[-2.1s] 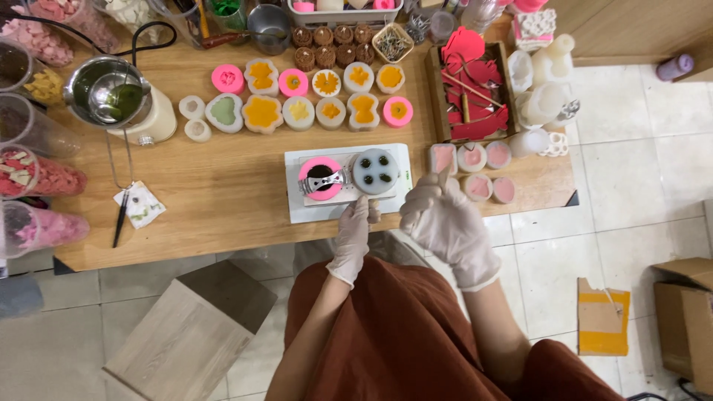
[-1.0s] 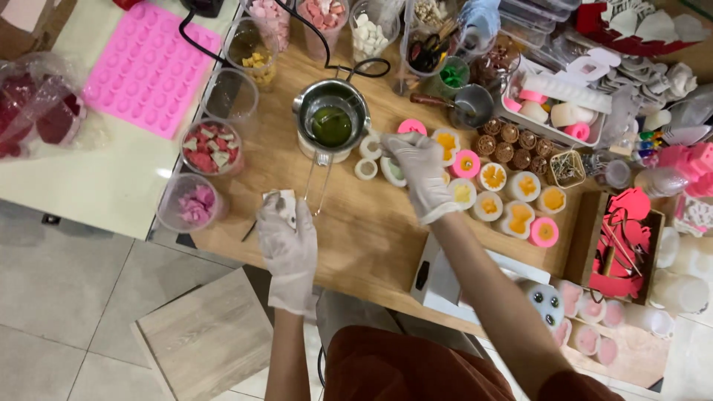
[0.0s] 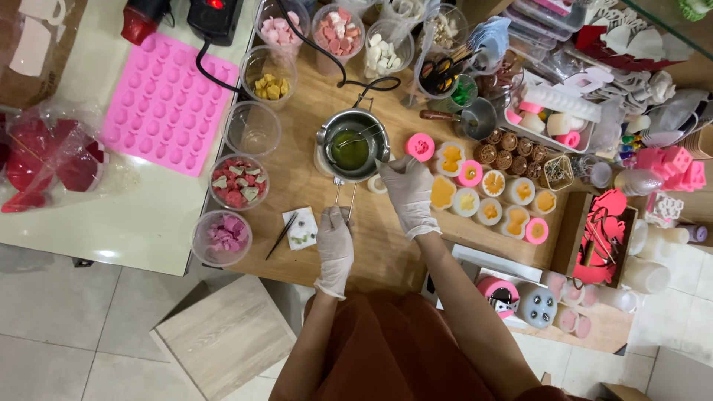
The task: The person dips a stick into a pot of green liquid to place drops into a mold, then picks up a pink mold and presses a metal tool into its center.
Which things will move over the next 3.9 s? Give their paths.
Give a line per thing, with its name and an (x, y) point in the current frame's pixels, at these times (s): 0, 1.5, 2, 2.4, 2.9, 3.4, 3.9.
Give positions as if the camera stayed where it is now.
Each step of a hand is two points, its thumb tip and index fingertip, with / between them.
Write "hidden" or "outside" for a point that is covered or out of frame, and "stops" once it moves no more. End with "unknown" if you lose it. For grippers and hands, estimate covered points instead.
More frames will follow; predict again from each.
thin stick: (378, 163) (398, 141) (385, 159) (379, 170) (367, 173) (388, 151) (374, 160)
left hand: (335, 209)/(348, 213) (340, 201)/(357, 204) (347, 203)/(367, 208) stops
right hand: (384, 166)/(389, 172) (406, 147)/(407, 141) (393, 169)/(395, 165) (386, 177)/(387, 172) (377, 177)/(379, 174) (398, 156)/(399, 151) (386, 167)/(386, 161)

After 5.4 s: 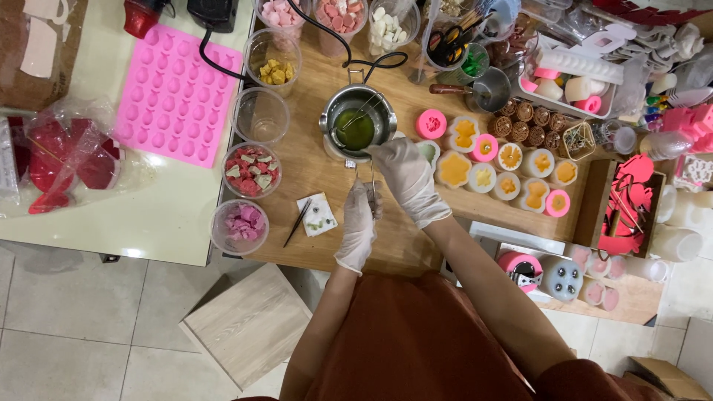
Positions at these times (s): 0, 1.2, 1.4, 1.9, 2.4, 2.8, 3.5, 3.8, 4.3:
thin stick: (367, 149) (399, 160) (414, 171) outside (630, 257) hidden hidden hidden hidden
left hand: (357, 182)/(379, 185) (357, 180)/(377, 185) (354, 178)/(373, 183) (342, 222)/(338, 219) (421, 261)/(411, 250) (610, 361)/(624, 316) outside outside (430, 306)/(410, 304)
right hand: (379, 158)/(375, 148) (402, 160)/(405, 162) (417, 172)/(416, 176) outside/(703, 278) (637, 262)/(634, 260) (625, 237)/(624, 238) (673, 233)/(677, 225) (683, 250)/(686, 241) outside

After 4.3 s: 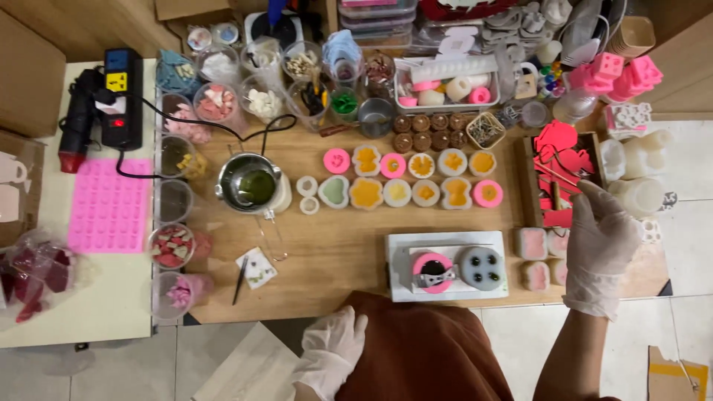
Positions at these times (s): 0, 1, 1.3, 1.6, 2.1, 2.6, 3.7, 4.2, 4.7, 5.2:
small round translucent white mold: (310, 205) (314, 204) (324, 220) (321, 221) (315, 222) (308, 223) stops
left hand: (361, 311)/(345, 315) (294, 297)/(281, 289) (293, 296)/(282, 301) (290, 297)/(279, 300) (286, 301)/(271, 305) (272, 304)/(270, 295) (317, 283)/(304, 281) (364, 314)/(354, 298) (408, 293)/(404, 266) (402, 289)/(387, 250)
right hand: (578, 195)/(583, 181) (318, 219)/(321, 206) (327, 230)/(333, 226) (314, 215)/(319, 210) (312, 212)/(320, 205) (221, 161)/(222, 154) (435, 204)/(436, 187) (540, 299)/(567, 268) (512, 294)/(528, 255) (481, 271)/(485, 247)

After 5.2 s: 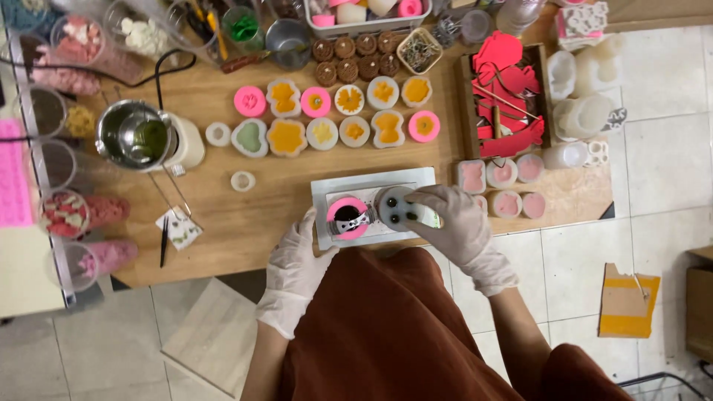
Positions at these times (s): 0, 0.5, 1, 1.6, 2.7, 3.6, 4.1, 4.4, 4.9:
metal wick holder: (350, 224) (336, 222) (339, 223) (335, 223) (333, 221) (339, 222) stops
left hand: (334, 247)/(312, 208) (331, 239)/(313, 211) (329, 238)/(316, 210) (337, 232)/(326, 212) (332, 231)/(317, 204) (339, 239)/(329, 192) (343, 241)/(330, 192) stops
right hand: (408, 224)/(410, 198) (356, 226)/(354, 213) (352, 229)/(351, 212) (349, 224)/(350, 215) (340, 226)/(344, 202) (356, 223)/(346, 190) (359, 224)/(351, 190) (353, 227)/(347, 189) (351, 226)/(345, 190)

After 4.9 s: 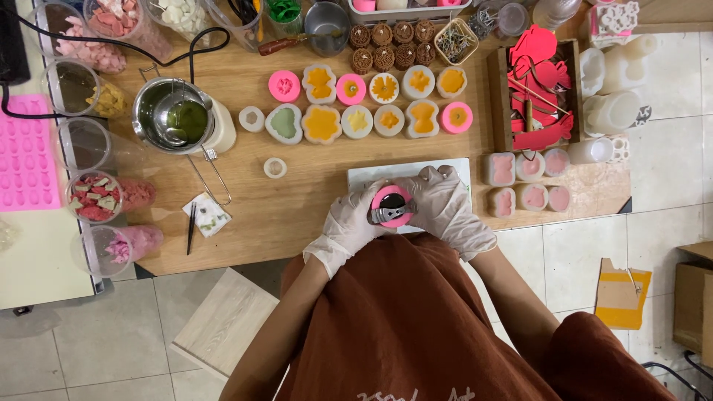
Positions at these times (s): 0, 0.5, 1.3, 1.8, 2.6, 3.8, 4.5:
round pink mold with dark filling: (391, 206) (392, 206) (373, 204) (340, 192) (311, 174) stops
metal wick holder: (391, 214) (390, 213) (372, 212) (340, 200) (310, 182) stops
left hand: (393, 229)/(382, 180) (394, 229)/(382, 182) (377, 224)/(363, 182) (346, 212)/(326, 169) (318, 194)/(295, 155) stops
right hand: (402, 217)/(398, 180) (402, 218)/(398, 180) (384, 215)/(380, 181) (352, 198)/(345, 170) (323, 180)/(314, 150) (326, 176)/(319, 160) (330, 179)/(318, 156)

